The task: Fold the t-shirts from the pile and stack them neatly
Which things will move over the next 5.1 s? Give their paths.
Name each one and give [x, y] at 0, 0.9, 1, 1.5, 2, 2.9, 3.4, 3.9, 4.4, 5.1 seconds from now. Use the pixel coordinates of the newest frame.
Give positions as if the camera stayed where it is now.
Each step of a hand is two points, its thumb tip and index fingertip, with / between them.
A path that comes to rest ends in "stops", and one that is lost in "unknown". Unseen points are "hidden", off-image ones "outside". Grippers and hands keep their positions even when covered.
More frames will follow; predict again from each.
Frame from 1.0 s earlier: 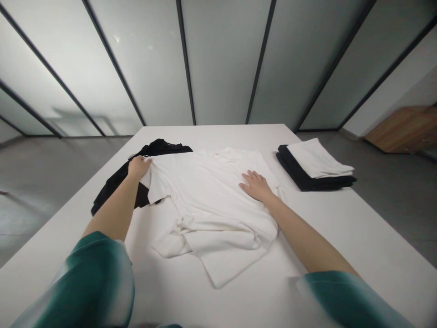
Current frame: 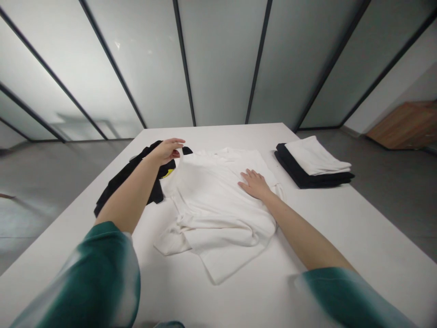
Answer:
white t-shirt: [220, 204] [221, 206] [221, 205] [220, 208] [220, 207] [220, 205] [219, 204] [224, 206] [224, 193] [223, 188]
left hand: [184, 146]/[185, 143] [206, 165]/[203, 159] [201, 168]/[197, 161] [193, 161]/[193, 158] [186, 159]/[183, 155] [175, 190]/[176, 187] [182, 187]/[177, 189] [209, 178]/[200, 169] [210, 166]/[203, 159] [212, 172]/[203, 163]
right hand: [240, 183]/[241, 174] [239, 183]/[241, 174] [239, 183]/[241, 174] [239, 184]/[241, 175] [239, 183]/[241, 174] [239, 183]/[240, 174] [240, 181]/[241, 173] [245, 180]/[248, 172] [245, 164]/[247, 159] [234, 172]/[242, 164]

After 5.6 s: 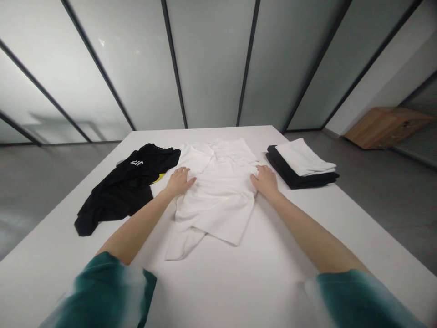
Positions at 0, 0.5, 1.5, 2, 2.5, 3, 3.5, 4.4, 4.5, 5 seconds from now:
white t-shirt: [218, 188] [217, 187] [216, 195] [220, 195] [221, 194] [224, 204] [223, 208] [219, 173] [218, 174] [220, 195]
left hand: [194, 178]/[190, 170] [199, 202]/[191, 189] [175, 205]/[178, 198] [173, 200]/[174, 195] [173, 229]/[171, 206] [153, 228]/[153, 220] [150, 243]/[155, 235] [179, 192]/[170, 180] [177, 197]/[171, 187] [164, 211]/[158, 207]
right hand: [252, 174]/[255, 169] [241, 199]/[243, 198] [257, 195]/[257, 193] [281, 188]/[283, 184] [281, 216]/[284, 194] [308, 223]/[304, 210] [305, 224]/[306, 228] [258, 189]/[262, 179] [259, 194]/[264, 185] [276, 217]/[277, 211]

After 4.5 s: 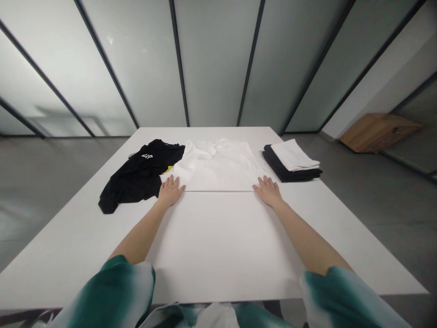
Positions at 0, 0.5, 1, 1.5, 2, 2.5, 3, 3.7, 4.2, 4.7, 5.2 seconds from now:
white t-shirt: [219, 168] [221, 185] [221, 186] [222, 185] [222, 178] [219, 174] [221, 173] [220, 172] [223, 185] [225, 186] [226, 182]
left hand: [183, 187]/[177, 178] [173, 197]/[167, 195] [180, 174]/[175, 175] [174, 172]/[173, 163] [170, 151]/[172, 153] [186, 154]/[179, 145] [182, 185]/[176, 175] [172, 185]/[171, 179] [178, 212]/[177, 213] [213, 163]/[212, 156] [220, 163]/[215, 158]
right hand: [255, 187]/[259, 179] [267, 204]/[269, 200] [263, 179]/[262, 179] [272, 176]/[275, 173] [275, 152]/[271, 155] [253, 155]/[257, 147] [261, 190]/[263, 181] [271, 190]/[273, 189] [284, 192]/[287, 186] [253, 211]/[249, 211] [232, 203]/[233, 205]

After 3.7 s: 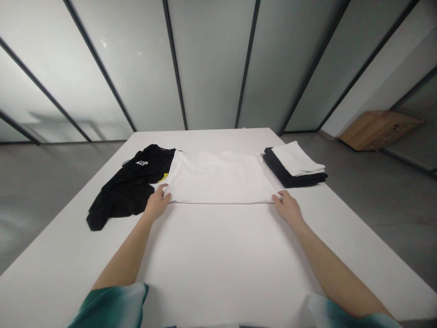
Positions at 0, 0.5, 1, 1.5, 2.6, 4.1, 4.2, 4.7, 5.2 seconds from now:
white t-shirt: [219, 179] [223, 193] [225, 192] [226, 189] [236, 140] [217, 187] stops
left hand: [168, 194]/[167, 187] [174, 226]/[174, 226] [212, 168]/[210, 161] [219, 168]/[214, 163] [197, 110]/[198, 107] [182, 199]/[183, 194] [183, 197]/[184, 191] [183, 199]/[185, 195] [183, 202]/[185, 198]
right hand: [274, 196]/[275, 195] [287, 198]/[290, 192] [256, 224]/[252, 222] [233, 214]/[234, 215] [286, 121]/[285, 126] [260, 203]/[257, 196] [256, 197]/[255, 190] [242, 177]/[242, 171] [248, 183]/[243, 180]

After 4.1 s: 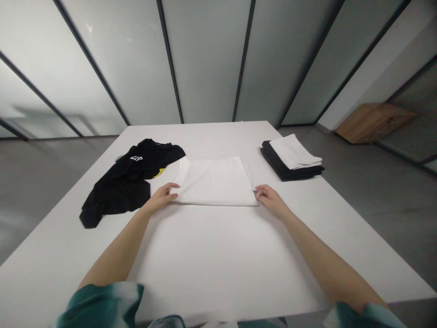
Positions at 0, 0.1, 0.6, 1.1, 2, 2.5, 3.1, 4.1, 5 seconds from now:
left hand: [179, 194]/[180, 189] [179, 192]/[181, 186] [180, 194]/[181, 190] [179, 197]/[181, 193] [188, 174]/[185, 171] [183, 173]/[183, 170] [191, 161]/[188, 159] [193, 197]/[189, 185] [185, 194]/[182, 187]
right hand: [257, 196]/[254, 190] [253, 191]/[252, 184] [239, 171]/[239, 165] [246, 177]/[241, 174] [246, 178]/[247, 169] [244, 160]/[241, 161] [242, 171]/[240, 166] [242, 198]/[243, 186] [240, 206]/[236, 199]

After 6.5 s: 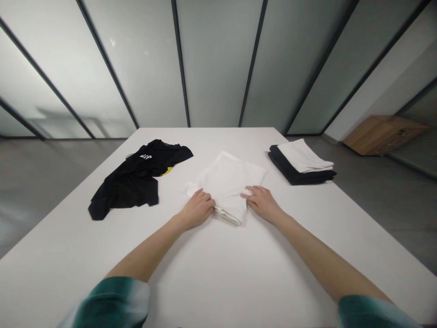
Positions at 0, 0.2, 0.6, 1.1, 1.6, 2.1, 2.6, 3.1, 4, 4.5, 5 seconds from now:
white t-shirt: [227, 184] [227, 180] [231, 176] [230, 176] [231, 176] [229, 176] [230, 178] [228, 174] stops
left hand: [213, 207]/[213, 208] [223, 212]/[230, 206] [218, 202]/[218, 186] [213, 194]/[213, 191] [215, 194]/[214, 186] [226, 201]/[227, 189] [198, 195]/[209, 190] unknown
right hand: [248, 199]/[240, 197] [254, 187]/[247, 186] [251, 192]/[253, 184] [260, 203]/[250, 188] [255, 198]/[248, 191] [254, 196]/[247, 192] [259, 201]/[249, 197] [254, 166]/[249, 166] [235, 181]/[238, 173] [251, 178]/[249, 173] [256, 180]/[254, 180]

